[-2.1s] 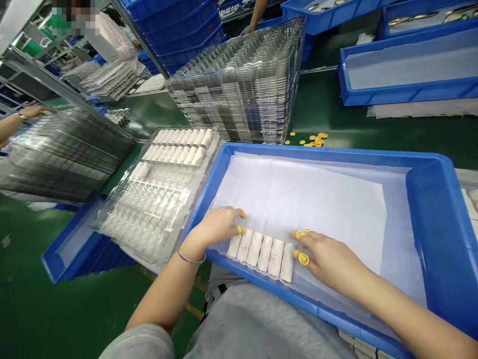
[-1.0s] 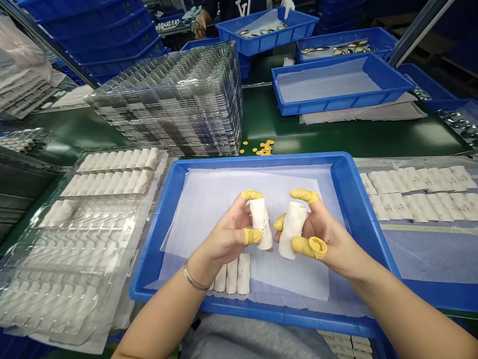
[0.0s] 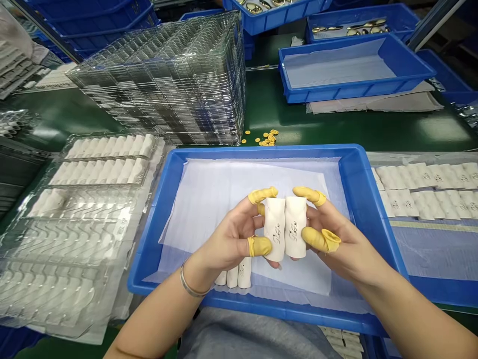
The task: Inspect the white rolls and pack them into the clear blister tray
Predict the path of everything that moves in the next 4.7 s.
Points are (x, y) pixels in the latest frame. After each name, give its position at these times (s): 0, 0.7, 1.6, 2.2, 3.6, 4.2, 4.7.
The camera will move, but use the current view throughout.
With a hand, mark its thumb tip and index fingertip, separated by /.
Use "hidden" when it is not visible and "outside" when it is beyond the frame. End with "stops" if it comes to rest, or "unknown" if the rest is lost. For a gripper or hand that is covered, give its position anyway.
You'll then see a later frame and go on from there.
left hand: (274, 249)/(276, 194) (261, 215)/(273, 200) (268, 228)/(269, 189) (267, 231)/(268, 189) (273, 240)/(275, 198) (269, 227)/(271, 188) (272, 234)/(272, 192)
right hand: (304, 228)/(294, 192) (298, 230)/(285, 196) (304, 227)/(290, 193) (308, 229)/(298, 192) (309, 223)/(295, 195) (306, 222)/(295, 192) (306, 225)/(291, 195)

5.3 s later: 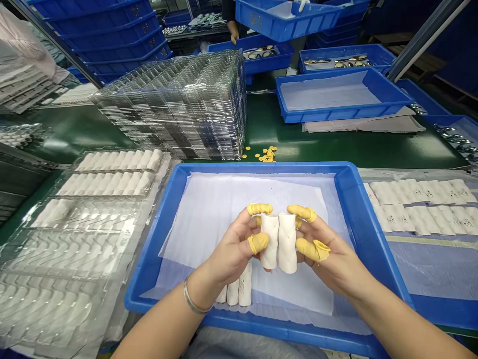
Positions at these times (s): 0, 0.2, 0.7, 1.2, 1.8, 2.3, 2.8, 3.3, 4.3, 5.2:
white roll with black markings: (269, 241) (265, 241) (271, 241) (272, 238) (271, 236) (276, 245) (277, 246) (276, 250) (272, 233) (276, 241)
white roll with black markings: (288, 243) (281, 245) (287, 242) (292, 240) (292, 241) (301, 246) (301, 248) (300, 250) (290, 228) (295, 243)
left hand: (272, 235)/(272, 212) (279, 245)/(272, 216) (279, 264)/(276, 210) (274, 244)/(274, 208) (277, 252)/(279, 213) (271, 249)/(287, 236) (276, 252)/(290, 235) (282, 257)/(290, 236) (279, 242)/(273, 207) (277, 255)/(273, 209)
right hand: (296, 236)/(283, 211) (290, 241)/(280, 214) (298, 241)/(288, 210) (305, 232)/(293, 206) (292, 254)/(290, 220) (290, 253)/(286, 231) (290, 253)/(285, 233) (288, 255)/(283, 234) (291, 241)/(288, 215) (299, 252)/(294, 207)

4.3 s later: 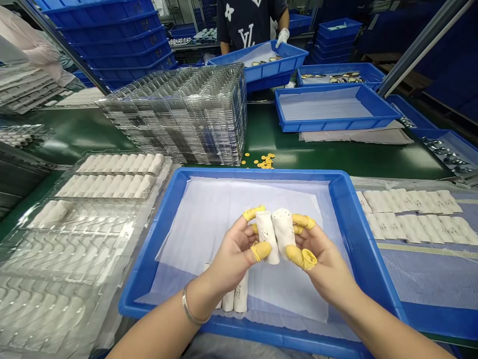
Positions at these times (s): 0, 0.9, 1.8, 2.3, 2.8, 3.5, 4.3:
white roll with black markings: (267, 237) (271, 245) (269, 249) stops
white roll with black markings: (285, 233) (289, 248) (290, 250) (290, 253) (288, 253) (290, 251) (287, 253)
left hand: (274, 246)/(269, 212) (272, 259)/(269, 215) (268, 255)/(271, 215) (270, 261)/(272, 217) (272, 263)/(274, 218) (265, 253)/(273, 215) (269, 255)/(276, 218)
right hand: (285, 246)/(284, 221) (293, 256)/(289, 213) (300, 252)/(293, 215) (299, 252)/(292, 218) (297, 251)/(289, 218) (303, 247)/(291, 216) (293, 253)/(286, 218)

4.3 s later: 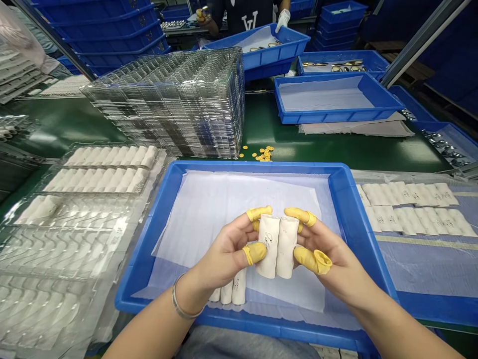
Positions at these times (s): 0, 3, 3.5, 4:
left hand: (268, 251)/(276, 212) (239, 269)/(243, 242) (64, 176)/(66, 175) (101, 195)/(102, 188)

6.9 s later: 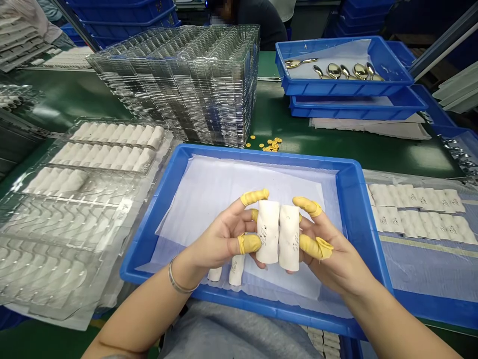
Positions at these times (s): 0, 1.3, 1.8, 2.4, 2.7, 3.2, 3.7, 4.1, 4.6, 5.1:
white roll with black markings: (267, 231) (265, 235) (266, 235) (264, 236) (266, 236) (266, 236) (266, 233) (266, 234) (272, 241) (243, 211)
white roll with black markings: (289, 237) (286, 239) (288, 239) (287, 243) (286, 241) (285, 238) (287, 236) (286, 239) (299, 249) (321, 225)
left hand: (263, 244)/(270, 194) (262, 248)/(270, 199) (261, 246)/(271, 199) (264, 252)/(273, 201) (260, 245)/(267, 197) (263, 243)/(270, 197) (261, 239)/(269, 198) (266, 249)/(273, 203) (270, 247)/(284, 229) (251, 224)/(235, 207)
right hand: (302, 238)/(290, 201) (297, 246)/(290, 204) (303, 243)/(294, 202) (297, 242)/(289, 206) (301, 238)/(291, 204) (295, 240)/(288, 202) (302, 239)/(289, 202) (286, 247)/(287, 208) (285, 247)/(283, 232) (307, 229)/(325, 219)

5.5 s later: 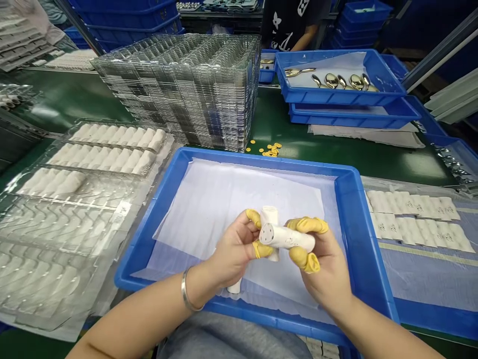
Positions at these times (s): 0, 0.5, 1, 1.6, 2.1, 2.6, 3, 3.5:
white roll with black markings: (270, 229) (269, 238) stops
left hand: (277, 247)/(262, 223) (278, 259)/(274, 217) (273, 259)/(269, 209) (265, 248)/(267, 202) (267, 252)/(268, 207) (272, 255)/(275, 210) (264, 243)/(271, 207) (266, 254)/(270, 203)
right hand: (293, 246)/(298, 230) (290, 252)/(286, 221) (298, 245)/(294, 209) (302, 242)/(296, 206) (303, 244)/(297, 207) (298, 251)/(297, 212) (303, 243)/(298, 206) (300, 252)/(298, 208)

